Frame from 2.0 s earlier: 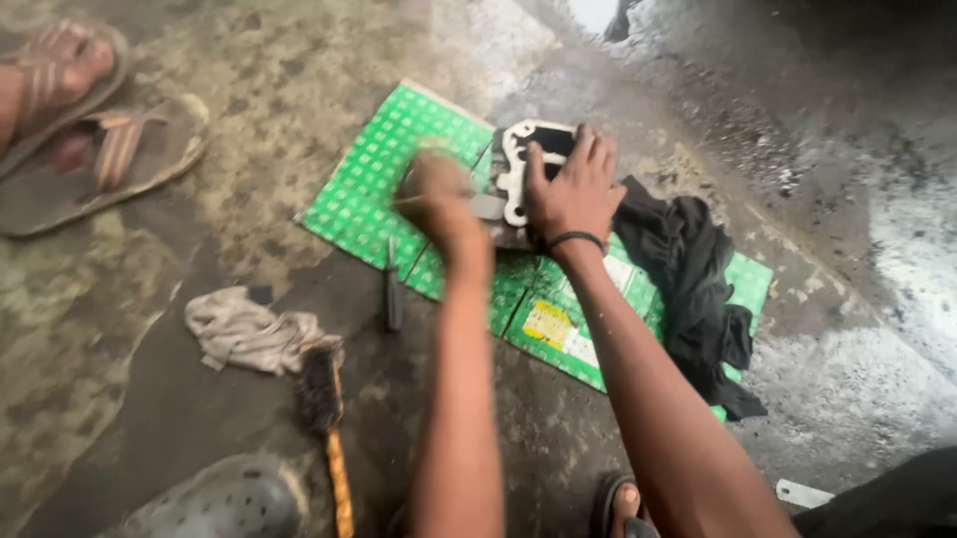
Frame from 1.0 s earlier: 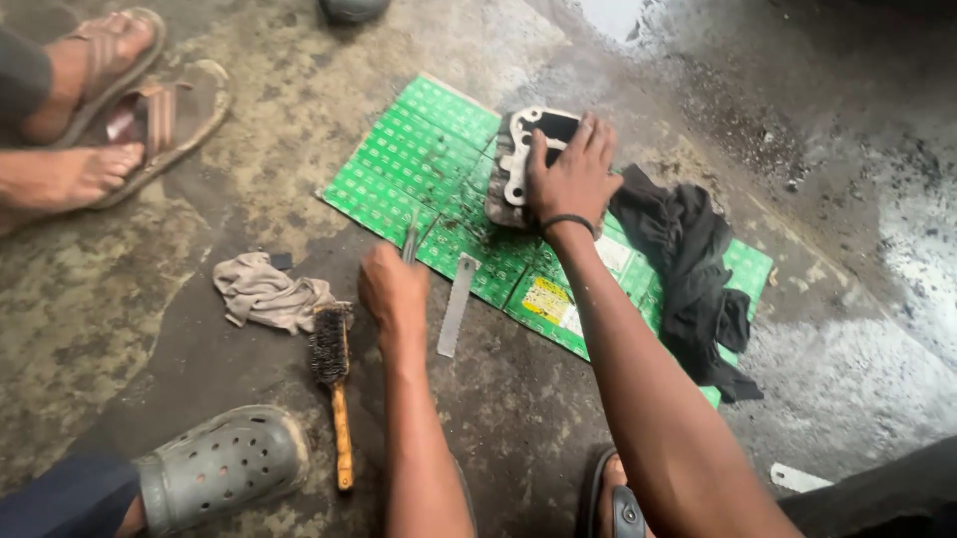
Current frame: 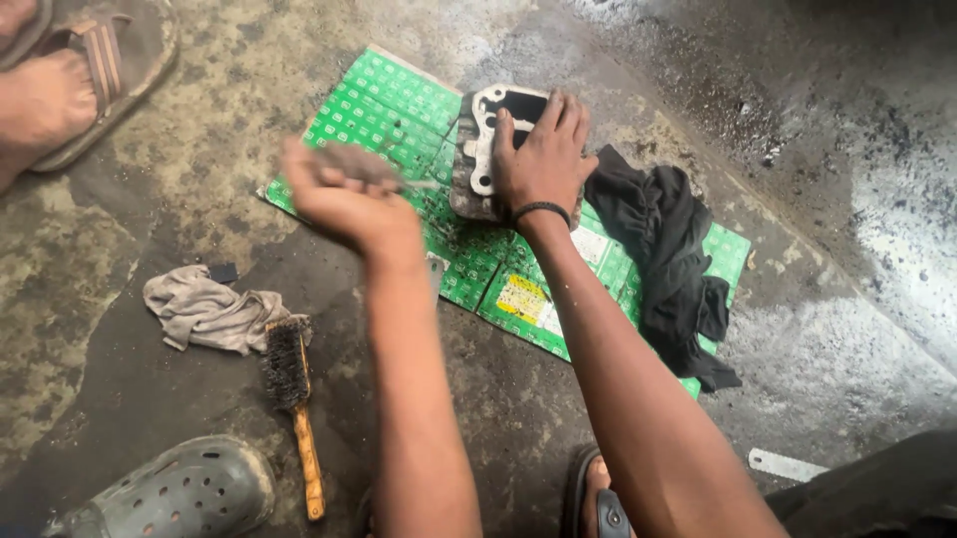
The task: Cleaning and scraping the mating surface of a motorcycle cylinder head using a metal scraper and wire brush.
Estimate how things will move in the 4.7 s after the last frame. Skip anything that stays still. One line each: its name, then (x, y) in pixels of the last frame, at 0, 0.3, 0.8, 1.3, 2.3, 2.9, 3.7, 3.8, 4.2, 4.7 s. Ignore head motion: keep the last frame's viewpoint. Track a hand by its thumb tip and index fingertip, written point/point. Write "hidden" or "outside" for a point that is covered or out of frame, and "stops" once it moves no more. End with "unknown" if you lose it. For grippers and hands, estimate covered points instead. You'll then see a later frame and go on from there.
dark-handled screwdriver: (374, 175) (345, 158) (403, 165) (337, 161) (387, 162) (417, 165) (338, 179) (312, 173) (369, 156) (387, 153)
left hand: (299, 148)/(356, 180) (283, 131)/(320, 181) (357, 116)/(383, 167) (293, 106)/(330, 170) (317, 109)/(344, 161) (355, 108)/(386, 162) (236, 143)/(309, 183) (269, 143)/(336, 182) (300, 109)/(362, 166) (343, 98)/(367, 160)

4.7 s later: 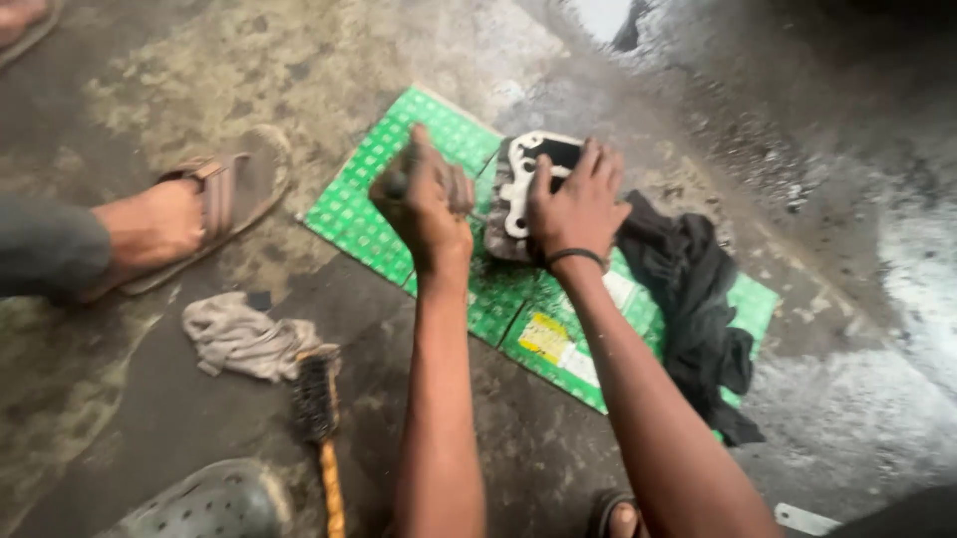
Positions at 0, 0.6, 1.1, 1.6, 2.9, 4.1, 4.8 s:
dark-handled screwdriver: (431, 193) (456, 191) (435, 189) (449, 181) (415, 195) (453, 205) (443, 200)
left hand: (393, 139)/(411, 199) (428, 131)/(439, 187) (404, 140)/(419, 199) (423, 122)/(436, 178) (377, 142)/(396, 193) (394, 167)/(448, 184) (390, 142)/(419, 194)

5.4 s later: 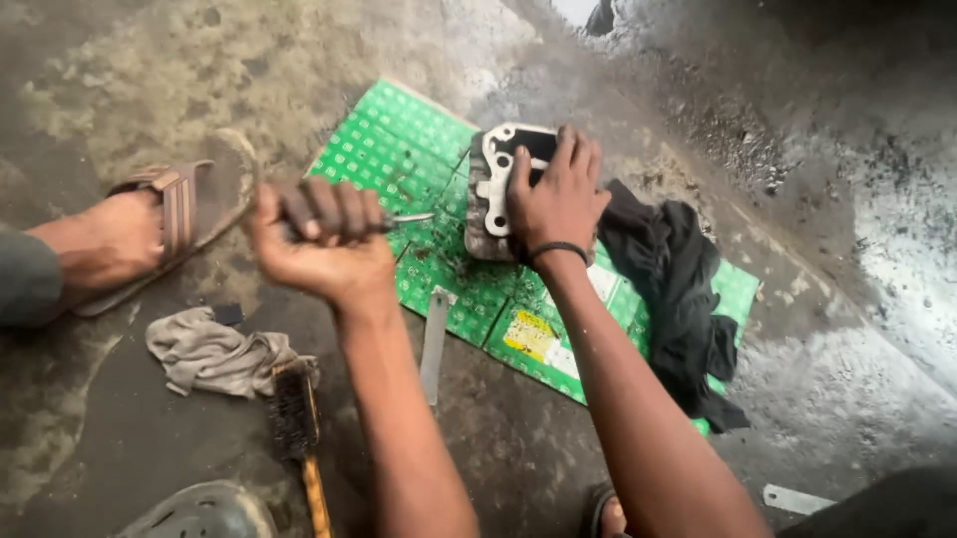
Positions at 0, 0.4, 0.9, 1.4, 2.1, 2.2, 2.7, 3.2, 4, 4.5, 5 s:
dark-handled screwdriver: (356, 226) (366, 225) (423, 222) (421, 216) (364, 258) (349, 261) (340, 260) (355, 254) (354, 237) (408, 237) (375, 214)
motorcycle cylinder head: (523, 193) (522, 196) (524, 208) (526, 197) (518, 210) (518, 215) (517, 200) (520, 202) (513, 195) (523, 205) (523, 197)
left hand: (294, 192)/(335, 232) (324, 189)/(360, 229) (378, 170)/(402, 220) (375, 173)/(410, 224) (270, 236)/(321, 252) (255, 240)/(312, 262) (252, 243)/(308, 279) (291, 223)/(339, 268) (304, 212)/(340, 251) (351, 186)/(385, 239) (290, 177)/(334, 236)
right hand: (524, 160)/(571, 136) (523, 160)/(569, 133) (518, 161)/(566, 134) (521, 158)/(566, 136) (505, 182)/(562, 144) (505, 184)/(568, 144) (506, 171)/(565, 136) (508, 171)/(562, 137) (525, 164)/(558, 132) (535, 167)/(561, 136) (537, 167)/(562, 136)

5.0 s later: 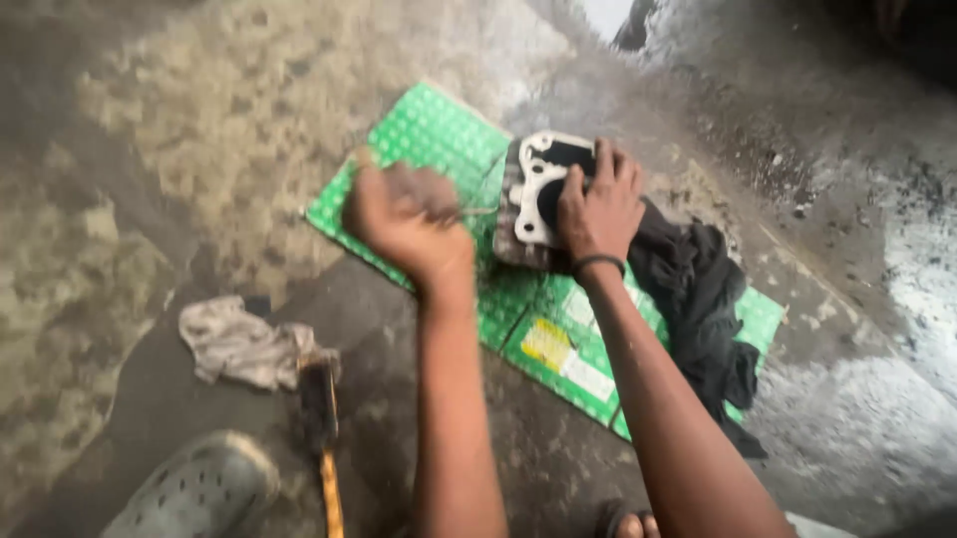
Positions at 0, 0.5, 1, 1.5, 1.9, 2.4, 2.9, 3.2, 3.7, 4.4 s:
dark-handled screwdriver: (422, 208) (379, 186) (438, 196) (457, 188) (440, 209) (466, 276) (493, 241) (432, 280) (439, 241) (398, 235)
motorcycle cylinder head: (553, 200) (535, 192) (546, 206) (539, 199) (541, 209) (544, 206) (547, 193) (536, 200) stops
left hand: (346, 169)/(382, 227) (373, 136)/(403, 193) (432, 149)/(452, 203) (462, 145)/(477, 196) (442, 153)/(470, 200) (457, 226)/(479, 263) (502, 188)/(512, 222) (431, 217)/(458, 264) (446, 201)/(459, 241) (360, 182)/(402, 219)
right hand: (570, 172)/(594, 143) (563, 167)/(587, 137) (570, 168)/(590, 137) (567, 175)/(586, 147) (566, 179)/(587, 150) (561, 165)/(586, 139) (562, 164)/(586, 137) (557, 167)/(581, 140) (556, 163)/(580, 137) (555, 159)/(578, 133)

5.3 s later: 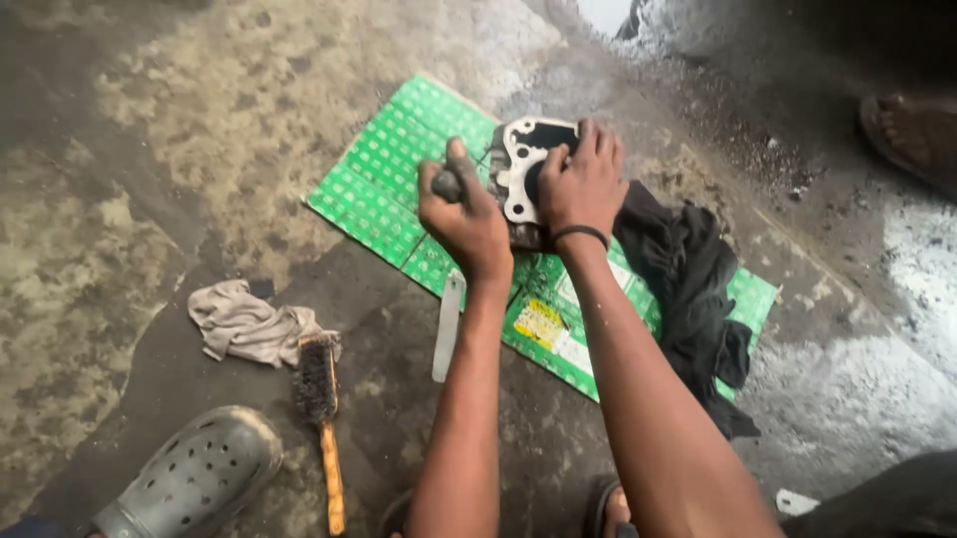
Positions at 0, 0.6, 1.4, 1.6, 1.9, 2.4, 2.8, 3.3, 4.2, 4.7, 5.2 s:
dark-handled screwdriver: (452, 187) (443, 200) (419, 193) (427, 196) (446, 180) (387, 189) (393, 195) (452, 200) (402, 193) (457, 206) (465, 213)
left hand: (441, 141)/(456, 184) (402, 150)/(429, 167) (377, 150)/(417, 192) (391, 146)/(419, 199) (421, 125)/(441, 178) (339, 142)/(372, 186) (377, 146)/(402, 189) (412, 142)/(430, 192) (369, 147)/(404, 190) (410, 169)/(434, 209) (444, 181)/(458, 224)

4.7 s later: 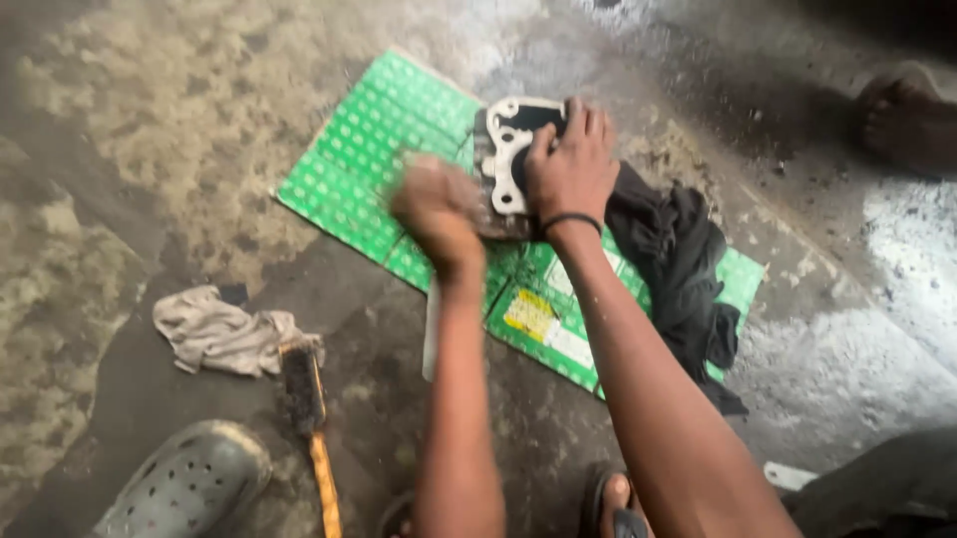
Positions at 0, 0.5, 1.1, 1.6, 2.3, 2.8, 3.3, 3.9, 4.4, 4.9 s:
dark-handled screwdriver: (446, 206) (453, 214) (419, 223) (354, 211) (467, 205) (449, 190) (449, 201) (406, 196) (417, 168) (479, 137)
left hand: (393, 168)/(420, 210) (430, 180)/(446, 225) (336, 170)/(393, 220) (277, 173)/(361, 219) (434, 150)/(467, 205) (402, 137)/(438, 195) (399, 150)/(432, 197) (335, 125)/(380, 188) (369, 72)/(412, 149) (482, 87)/(503, 141)
right hand: (548, 133)/(571, 106) (547, 133)/(568, 105) (545, 131)/(564, 104) (546, 132)/(567, 105) (544, 135)/(566, 107) (540, 129)/(561, 102) (541, 125)/(563, 99) (543, 119)/(567, 110) (545, 112)/(568, 112) (556, 116)/(566, 108)

